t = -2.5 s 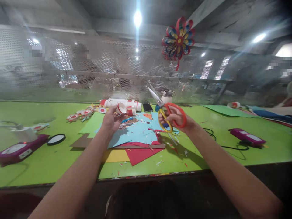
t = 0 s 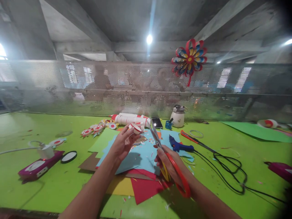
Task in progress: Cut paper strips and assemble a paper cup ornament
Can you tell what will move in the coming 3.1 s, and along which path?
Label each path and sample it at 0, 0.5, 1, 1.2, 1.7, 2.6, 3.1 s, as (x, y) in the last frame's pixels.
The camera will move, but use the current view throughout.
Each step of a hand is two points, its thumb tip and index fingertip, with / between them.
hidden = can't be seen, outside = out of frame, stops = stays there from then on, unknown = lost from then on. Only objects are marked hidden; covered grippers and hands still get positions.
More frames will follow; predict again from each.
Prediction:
red and white paper cup piece: (136, 128) (134, 129) (134, 130) (138, 132) (137, 128) (141, 130) (143, 132)
left hand: (135, 128)/(135, 125) (130, 126)/(137, 128) (131, 128)/(136, 128) (135, 129)/(137, 127) (141, 132)/(138, 121) (146, 137)/(140, 125) (147, 139)/(142, 127)

